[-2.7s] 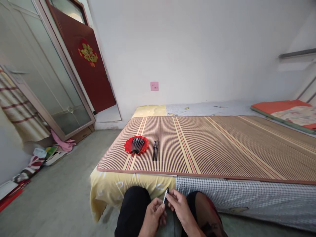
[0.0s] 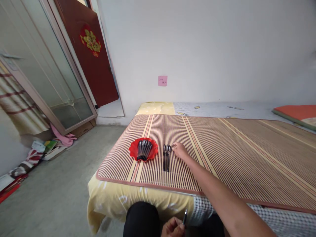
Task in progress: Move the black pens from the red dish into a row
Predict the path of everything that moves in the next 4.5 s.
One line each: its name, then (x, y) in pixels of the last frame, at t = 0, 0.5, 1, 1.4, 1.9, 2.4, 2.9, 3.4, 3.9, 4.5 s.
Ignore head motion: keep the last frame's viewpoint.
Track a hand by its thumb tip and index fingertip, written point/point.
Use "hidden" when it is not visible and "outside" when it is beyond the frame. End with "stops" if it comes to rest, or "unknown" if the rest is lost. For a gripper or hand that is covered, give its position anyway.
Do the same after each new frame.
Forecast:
black pen: hidden (182, 217) (183, 222) (179, 224) (182, 231) (180, 227) (180, 228) (179, 234) (180, 228) (179, 235)
right hand: (173, 148)/(171, 146) (180, 156)/(176, 152) (188, 207)/(186, 208) (179, 209)/(181, 212) (182, 210)/(183, 215) (181, 210)/(182, 214) (182, 208)/(180, 212) (182, 209)/(178, 212) (182, 210)/(178, 212) (181, 211)/(181, 215)

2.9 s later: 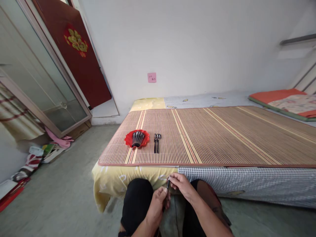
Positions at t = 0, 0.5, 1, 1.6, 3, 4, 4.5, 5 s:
black pen: (167, 190) (167, 193) (167, 190) (166, 194) (166, 191) (164, 187) (161, 186) (165, 189)
right hand: (168, 176)/(168, 181) (168, 177)/(166, 181) (168, 177)/(166, 181) (167, 178)/(168, 182) (169, 177)/(171, 179) (174, 174)/(175, 178) (176, 179)/(173, 176) (177, 171)/(175, 173)

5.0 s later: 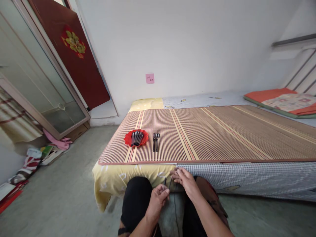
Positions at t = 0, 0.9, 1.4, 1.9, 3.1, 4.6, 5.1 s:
black pen: (164, 186) (165, 187) (165, 186) (162, 185) (165, 189) (160, 147) (159, 146)
left hand: (170, 188)/(167, 193) (170, 189)/(168, 194) (169, 188)/(169, 194) (167, 187)/(167, 194) (165, 183)/(168, 193) (161, 180)/(170, 188) (163, 180)/(170, 190)
right hand: (176, 169)/(174, 170) (175, 170)/(173, 171) (171, 174)/(169, 176) (170, 176)/(168, 177) (163, 176)/(165, 181) (164, 151)/(162, 145) (163, 153)/(159, 148)

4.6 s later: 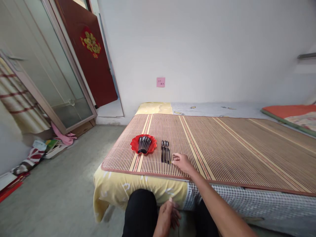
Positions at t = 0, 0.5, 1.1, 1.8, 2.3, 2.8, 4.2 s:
left hand: (170, 197)/(178, 207) (171, 197)/(178, 209) (174, 200)/(178, 210) stops

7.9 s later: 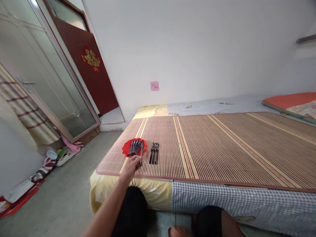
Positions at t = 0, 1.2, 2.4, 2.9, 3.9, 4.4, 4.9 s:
black pen: (141, 154) (160, 214) (163, 196) (164, 197) (165, 199) stops
black pen cap: (142, 145) (182, 183) (167, 145) (166, 146) (163, 147) (161, 144) (162, 144)
left hand: (142, 155)/(141, 160) (162, 206)/(164, 214) (158, 196)/(165, 204) (160, 197)/(167, 206) stops
right hand: outside (179, 185)/(180, 187) (164, 147)/(167, 147) (169, 147)/(167, 146) (164, 150)/(162, 147) (160, 145)/(159, 142) (160, 147)/(157, 145)

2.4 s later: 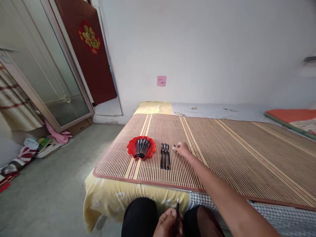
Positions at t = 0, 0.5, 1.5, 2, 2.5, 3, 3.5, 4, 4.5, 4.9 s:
black pen cap: (176, 146) (174, 147) (171, 148) stops
left hand: (174, 209)/(180, 219) (175, 210)/(182, 220) (177, 211)/(183, 222) stops
right hand: (173, 148)/(176, 149) (177, 149)/(174, 147) (173, 152)/(170, 148) (169, 146)/(167, 142) (168, 148)/(165, 145) (171, 145)/(167, 142) (171, 151)/(168, 146) stops

